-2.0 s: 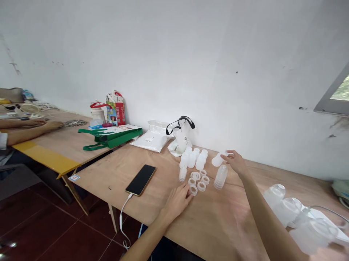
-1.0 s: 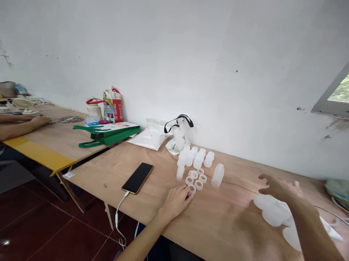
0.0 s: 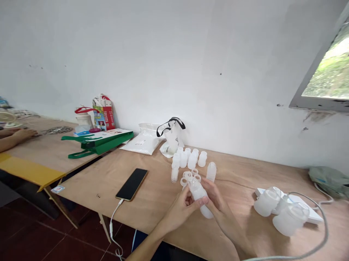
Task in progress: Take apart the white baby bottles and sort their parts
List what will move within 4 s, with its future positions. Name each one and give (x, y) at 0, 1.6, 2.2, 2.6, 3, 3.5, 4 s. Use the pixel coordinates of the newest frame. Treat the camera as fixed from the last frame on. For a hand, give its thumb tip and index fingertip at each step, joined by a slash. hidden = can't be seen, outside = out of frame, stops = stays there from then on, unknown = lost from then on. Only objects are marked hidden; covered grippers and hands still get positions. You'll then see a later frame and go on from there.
white baby bottle: (203, 202) hidden (208, 204) (204, 208) (206, 223) (208, 220) (205, 207)
clear bottle cap: (194, 184) (185, 192) (186, 185) (189, 193) (191, 194) (193, 192) (191, 191)
white screw ring: (196, 190) (189, 198) (191, 188) (195, 198) (196, 203) (198, 200) (197, 197)
left hand: (205, 199)/(203, 188) (190, 185)/(181, 198) (189, 185)/(192, 183) (195, 196)/(197, 188) (195, 201)/(197, 189) (194, 197)/(197, 186) (198, 199)/(193, 185)

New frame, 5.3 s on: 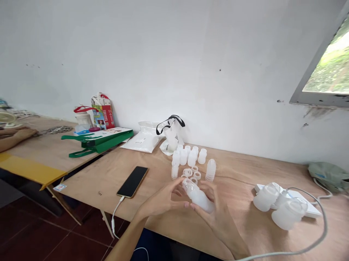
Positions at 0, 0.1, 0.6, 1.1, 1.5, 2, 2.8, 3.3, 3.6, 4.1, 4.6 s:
white baby bottle: (202, 201) (203, 201) (201, 204) (199, 203) (197, 203) (195, 203) (197, 202) (199, 203) (194, 199) (232, 197) (235, 195)
clear bottle cap: (187, 185) (186, 186) (185, 190) (189, 191) (187, 190) (185, 190) (185, 188) (185, 189) (181, 184) (213, 158) (215, 164)
white screw ring: (192, 190) (192, 191) (191, 195) (192, 195) (190, 194) (189, 195) (190, 193) (190, 195) (186, 191) (230, 178) (232, 176)
left hand: (192, 205)/(193, 182) (191, 200)/(192, 180) (191, 195)/(195, 184) (192, 196)/(195, 188) (192, 193)/(191, 187) (192, 190)/(187, 192) (192, 185)/(191, 192) (189, 188)/(189, 192) (187, 179)/(181, 191) (217, 157)/(213, 161) (217, 163)/(212, 155)
right hand: (194, 201)/(201, 183) (194, 204)/(198, 185) (193, 208)/(194, 188) (191, 205)/(190, 193) (191, 203)/(190, 194) (189, 204)/(189, 199) (191, 205)/(190, 195) (191, 207)/(188, 193) (189, 201)/(188, 190) (227, 181)/(224, 184) (229, 181)/(226, 185)

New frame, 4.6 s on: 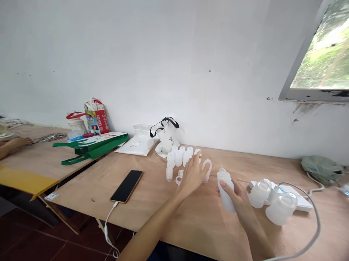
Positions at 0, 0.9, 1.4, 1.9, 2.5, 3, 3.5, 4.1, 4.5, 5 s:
white baby bottle: (227, 194) (194, 202) (208, 202) stops
clear silicone nipple: (222, 167) (182, 190) (167, 168) (170, 161) stops
white screw ring: (224, 175) (187, 195) (201, 188) (204, 188) (203, 187) stops
left hand: (209, 163)/(205, 155) (185, 189)/(184, 196) (170, 165)/(166, 170) (172, 160)/(173, 161) (172, 163)/(174, 164) (173, 166)/(174, 163) (172, 166)/(173, 162) (171, 164)/(169, 158) stops
right hand: (220, 180)/(219, 184) (187, 204)/(186, 198) (199, 194)/(199, 196) (201, 194)/(200, 191) (200, 194)/(199, 191) stops

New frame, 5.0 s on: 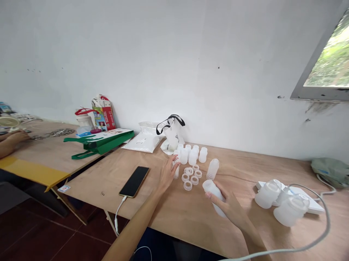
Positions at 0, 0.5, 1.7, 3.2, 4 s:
white baby bottle: (216, 199) (215, 199) (207, 198) (211, 150) (210, 157)
white screw ring: (208, 186) (207, 186) (197, 191) (188, 184) (190, 179)
left hand: (178, 162)/(178, 157) (178, 164)/(178, 160) (200, 197)/(200, 180) (187, 194)/(188, 192) (189, 196)/(192, 188)
right hand: (207, 191)/(205, 187) (206, 192)/(204, 185) (199, 202)/(202, 187) (217, 150)/(223, 146) (213, 152)/(215, 150)

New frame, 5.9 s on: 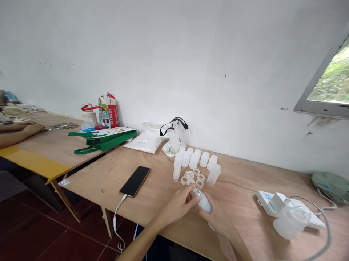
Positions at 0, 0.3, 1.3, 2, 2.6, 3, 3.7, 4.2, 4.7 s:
white baby bottle: (204, 204) (202, 207) (203, 208) (227, 201) (238, 197) (240, 197) (243, 199) (240, 198) (245, 198)
clear bottle cap: (195, 193) (193, 195) (195, 197) (202, 171) (215, 161) (218, 161) (226, 169) (222, 166) (226, 168)
stack of clear caps: (213, 176) (213, 176) (213, 176) (213, 176) (213, 176) (216, 172) (226, 178) (221, 181) (223, 182)
clear silicone nipple: hidden hidden hidden (221, 188) (231, 184) (233, 183) (237, 184) (234, 184) (238, 184)
white screw ring: hidden hidden hidden (223, 194) (234, 191) (236, 190) (239, 189) (236, 190) (241, 191)
left hand: (200, 199)/(201, 187) (200, 200)/(196, 200) (202, 201)/(202, 195) (208, 171)/(206, 168) (219, 168)/(218, 161) (220, 171)/(219, 157) (230, 179)/(229, 163) (232, 179)/(220, 158) (231, 178)/(229, 162)
right hand: (197, 206)/(198, 202) (195, 210)/(192, 204) (196, 207)/(196, 205) (216, 196)/(219, 200) (225, 193)/(231, 200) (227, 191)/(229, 193) (231, 192)/(233, 193) (228, 192)/(228, 189) (232, 192)/(235, 194)

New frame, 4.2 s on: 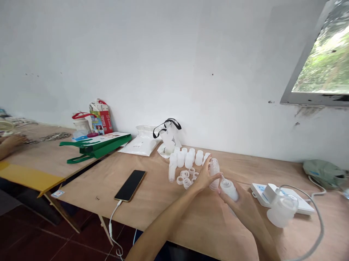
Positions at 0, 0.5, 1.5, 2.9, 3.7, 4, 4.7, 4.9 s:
white baby bottle: (231, 193) (235, 193) (201, 205) (205, 209) (207, 207) (208, 206) (207, 207) (203, 204)
clear silicone nipple: (225, 180) (229, 180) (193, 198) (163, 166) (175, 162) stops
white screw ring: (227, 186) (231, 185) (197, 200) (199, 203) (201, 202) (202, 201) (201, 201) (197, 199)
left hand: (224, 175)/(213, 155) (223, 174)/(221, 158) (193, 200)/(196, 201) (167, 165)/(164, 165) (172, 164)/(178, 162) (173, 159)/(178, 153) (173, 164)/(176, 157) (191, 195)/(194, 185)
right hand: (220, 188)/(220, 185) (223, 188)/(227, 189) (200, 205)/(200, 205) (193, 210)/(198, 209) (197, 209)/(201, 209) (198, 208)/(202, 208) (197, 208)/(201, 208) (194, 207)/(194, 190)

